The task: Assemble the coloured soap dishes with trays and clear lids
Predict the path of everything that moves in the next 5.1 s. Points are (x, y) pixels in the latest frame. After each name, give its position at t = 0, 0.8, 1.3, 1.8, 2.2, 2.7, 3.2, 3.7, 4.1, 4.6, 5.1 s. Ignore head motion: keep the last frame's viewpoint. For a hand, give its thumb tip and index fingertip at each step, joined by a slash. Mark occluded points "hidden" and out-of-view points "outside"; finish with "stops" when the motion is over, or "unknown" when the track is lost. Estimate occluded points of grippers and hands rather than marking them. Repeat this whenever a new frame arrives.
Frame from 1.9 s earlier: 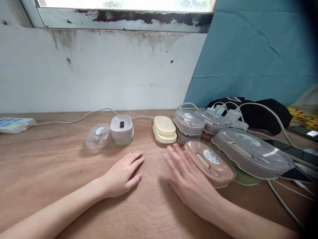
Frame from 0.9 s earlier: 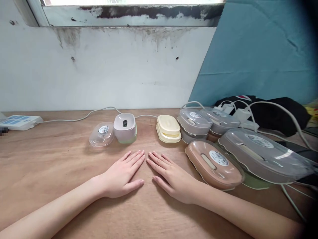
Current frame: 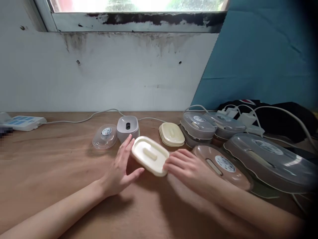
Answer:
cream soap tray: (151, 156) (154, 169) (154, 169) (153, 169) (153, 168) (154, 168) (152, 172) (155, 180) (153, 165) stops
lilac soap dish: (128, 126) (128, 126) (128, 126) (128, 126) (128, 123) (140, 143) (144, 145) (154, 163) (153, 166) stops
left hand: (142, 169)/(137, 140) (137, 185)/(145, 152) (136, 183)/(145, 153) (135, 150)/(136, 132) (135, 131)/(133, 124) (132, 163)/(137, 144) (132, 168)/(139, 150) (136, 181)/(152, 172) (139, 186)/(151, 173) (118, 142)/(107, 128) (114, 141)/(106, 130)
right hand: (170, 165)/(165, 169) (164, 182)/(160, 155) (165, 182)/(160, 157) (165, 181)/(160, 159) (165, 182)/(160, 158) (165, 181)/(163, 151) (164, 184)/(164, 150) (165, 179)/(167, 147) (166, 181)/(162, 157) stops

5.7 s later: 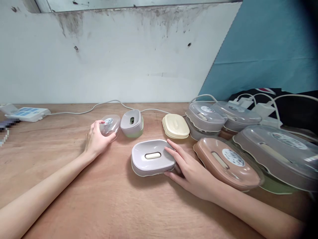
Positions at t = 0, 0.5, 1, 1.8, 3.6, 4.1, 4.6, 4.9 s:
lilac soap dish: (153, 157) (153, 157) (154, 157) (150, 161) (245, 149) (239, 151) (240, 154) (240, 154)
clear lid with sticker: (108, 124) (108, 122) (138, 136) (151, 154) (250, 138) (243, 143) (244, 145) (244, 145)
left hand: (114, 133)/(106, 123) (113, 130)/(101, 116) (133, 157)/(134, 134) (140, 175)/(151, 154) (142, 172)/(146, 139) (142, 174)/(147, 140) (143, 174)/(150, 143) (147, 185)/(157, 159)
right hand: (168, 169)/(163, 149) (168, 169)/(164, 145) (168, 170)/(169, 138) (167, 170)/(164, 145) (238, 154)/(259, 129) (245, 155)/(254, 135) unknown

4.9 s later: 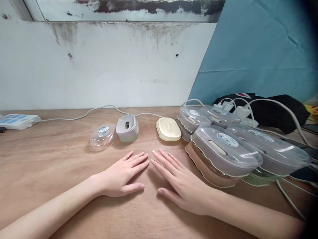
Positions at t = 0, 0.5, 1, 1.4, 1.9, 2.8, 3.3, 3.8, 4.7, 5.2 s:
cream soap tray: (168, 128) (168, 128) (168, 128) (168, 128) (169, 129) (155, 164) (153, 166) (152, 164) stops
lilac soap dish: (127, 126) (127, 126) (127, 126) (127, 126) (127, 126) (127, 126) (127, 126) (127, 126) (128, 117) (136, 134)

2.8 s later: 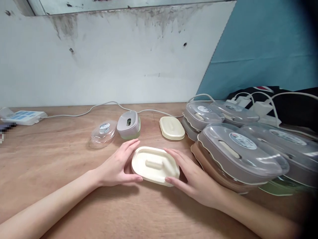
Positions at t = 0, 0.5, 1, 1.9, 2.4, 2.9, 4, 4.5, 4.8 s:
cream soap tray: (155, 165) (152, 167) (151, 164) (152, 164) (151, 163) (159, 174) (153, 160) stops
lilac soap dish: (128, 123) (128, 123) (128, 123) (128, 114) (135, 132) (152, 155) (153, 159) stops
left hand: (141, 178)/(142, 144) (140, 185)/(143, 149) (140, 181)/(142, 148) (130, 133)/(129, 118) (128, 156)/(137, 145) (138, 173)/(153, 164) (117, 135)/(105, 120) (112, 134)/(101, 125) (112, 133)/(100, 125)
right hand: (166, 175)/(162, 149) (164, 183)/(160, 152) (164, 178)/(163, 150) (164, 178)/(164, 148) (164, 177)/(163, 148) (166, 175)/(164, 145) (170, 175)/(163, 159) stops

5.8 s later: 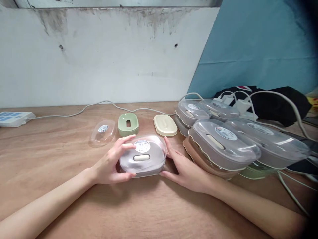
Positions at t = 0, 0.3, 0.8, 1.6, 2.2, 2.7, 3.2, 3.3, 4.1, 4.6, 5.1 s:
cream soap tray: (165, 125) (165, 125) (165, 125) (165, 125) (165, 125) (165, 125) (165, 125) (167, 125) (138, 130) (141, 162) (146, 158)
lilac soap dish: (143, 160) (143, 160) (142, 160) (143, 160) (145, 161) (146, 161) (157, 159) (158, 158) (167, 143) (170, 129) (170, 129)
clear lid with sticker: (143, 152) (144, 153) (143, 154) (144, 154) (145, 155) (146, 155) (157, 153) (159, 152) (167, 138) (170, 124) (170, 124)
left hand: (133, 173)/(137, 147) (134, 174)/(140, 153) (132, 177)/(138, 152) (133, 181)/(135, 152) (135, 177)/(136, 154) (135, 180)/(139, 155) (148, 132)/(161, 125) (159, 131)/(163, 128) (128, 145)/(131, 146) (129, 182)/(125, 169) (131, 175)/(137, 143)
right hand: (161, 172)/(165, 134) (161, 172)/(161, 138) (162, 172)/(157, 141) (163, 163)/(157, 142) (162, 169)/(156, 145) (162, 174)/(157, 148) (168, 181)/(155, 160) (168, 179)/(155, 159) (169, 167)/(158, 157) (166, 161)/(159, 146) (164, 169)/(154, 151)

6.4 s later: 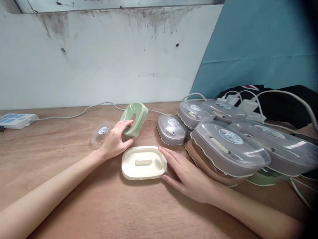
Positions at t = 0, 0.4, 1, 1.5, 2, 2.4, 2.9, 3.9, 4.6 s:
cream soap tray: (144, 163) (144, 163) (153, 173) (144, 160) stops
green soap dish: (134, 119) (123, 138) (142, 159) (144, 162) (142, 162) (142, 163) (142, 163) (142, 165) (143, 167)
clear lid with sticker: (101, 135) (101, 135) (101, 135) (101, 135) (104, 132) (113, 136) (129, 149) (144, 157) (145, 158)
left hand: (132, 138)/(133, 124) (119, 158)/(122, 140) (128, 175)/(141, 168) (131, 178)/(140, 170) (111, 138)/(106, 127) (117, 145)/(113, 132) (127, 171)/(128, 141) (135, 175)/(145, 150) (136, 175)/(145, 150)
right hand: (164, 174)/(157, 149) (163, 174)/(158, 148) (163, 175)/(160, 144) (164, 179)/(159, 161) (166, 175)/(159, 161) (165, 174)/(159, 161) (165, 172)/(159, 162) (164, 173)/(163, 139) (162, 174)/(159, 142)

